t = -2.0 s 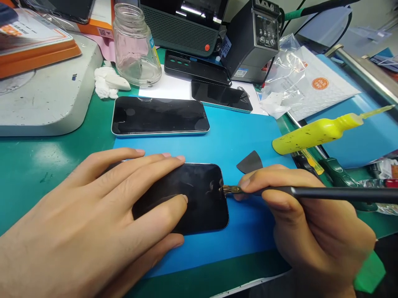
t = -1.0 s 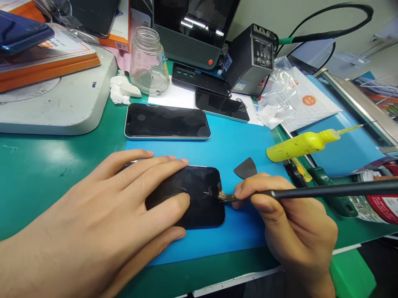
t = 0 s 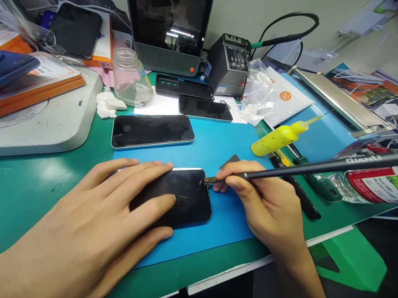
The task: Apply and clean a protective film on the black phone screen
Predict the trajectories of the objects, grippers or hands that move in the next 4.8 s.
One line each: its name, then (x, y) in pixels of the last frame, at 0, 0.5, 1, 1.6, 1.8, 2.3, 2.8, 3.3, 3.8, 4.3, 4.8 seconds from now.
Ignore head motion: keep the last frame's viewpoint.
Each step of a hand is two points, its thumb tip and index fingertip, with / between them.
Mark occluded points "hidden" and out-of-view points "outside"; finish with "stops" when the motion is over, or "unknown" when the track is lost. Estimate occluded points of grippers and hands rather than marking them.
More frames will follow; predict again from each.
thin black-handled brush: (305, 169) (298, 170) (286, 163) (282, 163) (274, 161) (275, 160) (284, 160) (283, 160) (285, 159) (283, 159) (276, 159)

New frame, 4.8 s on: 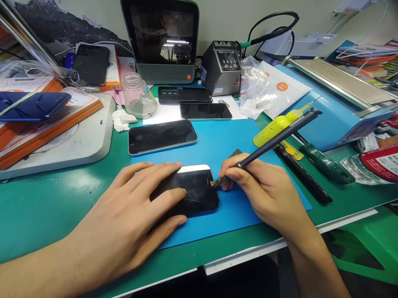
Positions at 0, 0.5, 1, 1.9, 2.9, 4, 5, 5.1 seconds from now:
thin black-handled brush: (266, 147) (266, 149) (264, 150) (273, 147) (264, 151) (252, 172) (220, 184) (220, 184)
left hand: (176, 210)/(185, 196) (176, 209)/(185, 196) (177, 209)/(186, 195) (177, 208)/(184, 195) (178, 212)/(183, 197) (175, 207)/(179, 191) (182, 219)/(177, 187) (182, 216)/(176, 187)
right hand: (223, 165)/(220, 177) (223, 165)/(221, 179) (224, 166)/(221, 180) (224, 164)/(221, 177) (227, 164)/(221, 179) (241, 159)/(223, 153) (315, 211)/(304, 202) (297, 228)/(292, 221)

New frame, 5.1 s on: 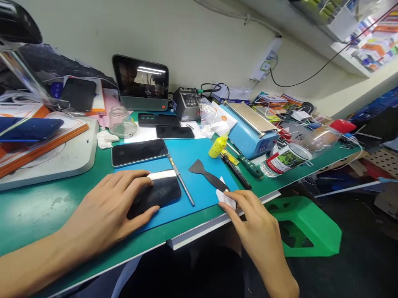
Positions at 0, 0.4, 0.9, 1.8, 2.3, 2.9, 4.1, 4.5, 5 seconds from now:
thin black-handled brush: (181, 180) (181, 180) (181, 180) (181, 180) (181, 180) (181, 180) (185, 170) (190, 169) (203, 166)
white cleaning cloth: (225, 197) (239, 185) (166, 169) (165, 177) (165, 172) (190, 189) (213, 167) stops
left hand: (155, 205)/(151, 185) (153, 202)/(149, 185) (153, 202)/(151, 183) (152, 201)/(151, 183) (153, 201)/(151, 183) (153, 203)/(147, 182) (146, 203)/(144, 194) (146, 205)/(146, 190) (152, 203)/(152, 186)
right hand: (223, 199)/(223, 197) (242, 183)/(241, 185) (179, 168)/(170, 168) (183, 181)/(171, 178) (181, 176)/(168, 173) (206, 180)/(193, 179) (188, 170)/(189, 175) (190, 169)/(190, 167) (195, 167)/(196, 160)

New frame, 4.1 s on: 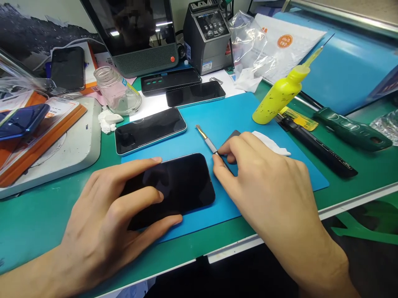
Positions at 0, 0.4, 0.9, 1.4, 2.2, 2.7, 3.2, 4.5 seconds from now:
thin black-handled brush: (217, 154) (226, 152) (267, 157) (271, 161) (267, 118) (266, 117) (279, 118) (270, 120)
left hand: (164, 205)/(157, 195) (165, 206)/(159, 189) (171, 205)/(167, 181) (169, 207)/(166, 180) (171, 208)/(164, 178) stops
right hand: (221, 152)/(225, 159) (224, 151)/(225, 147) (236, 150)/(239, 136) (227, 165)/(223, 164) (214, 141)/(211, 151) (214, 139)/(209, 151) (217, 142)/(211, 157) (219, 143)/(215, 159)

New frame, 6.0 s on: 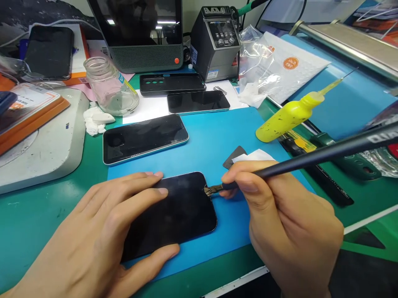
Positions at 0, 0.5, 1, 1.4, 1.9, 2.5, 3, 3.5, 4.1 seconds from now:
thin black-handled brush: (308, 159) (335, 166) (316, 172) (310, 179) (307, 184) (303, 178) (306, 181) hidden hidden
left hand: (164, 234)/(162, 191) (155, 231)/(158, 197) (150, 236)/(161, 214) (163, 232)/(164, 198) (166, 233)/(164, 199) (167, 234)/(165, 199) (167, 240)/(164, 200) (170, 242)/(166, 198) (170, 250)/(164, 206)
right hand: (237, 167)/(226, 177) (289, 155)/(261, 171) (277, 170)/(255, 179) (228, 187)/(221, 197) (221, 190)/(212, 202) (226, 186)/(214, 196) (229, 190)/(216, 200) (313, 185)/(274, 188) (297, 175)/(266, 159)

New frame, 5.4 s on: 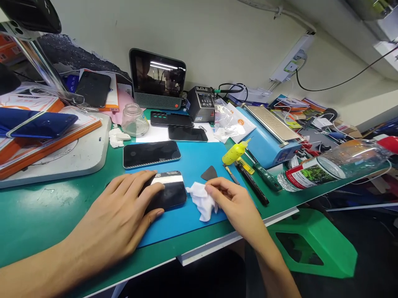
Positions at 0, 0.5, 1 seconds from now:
right hand: (207, 183)/(203, 192) (213, 182)/(211, 179) (230, 156)/(238, 148)

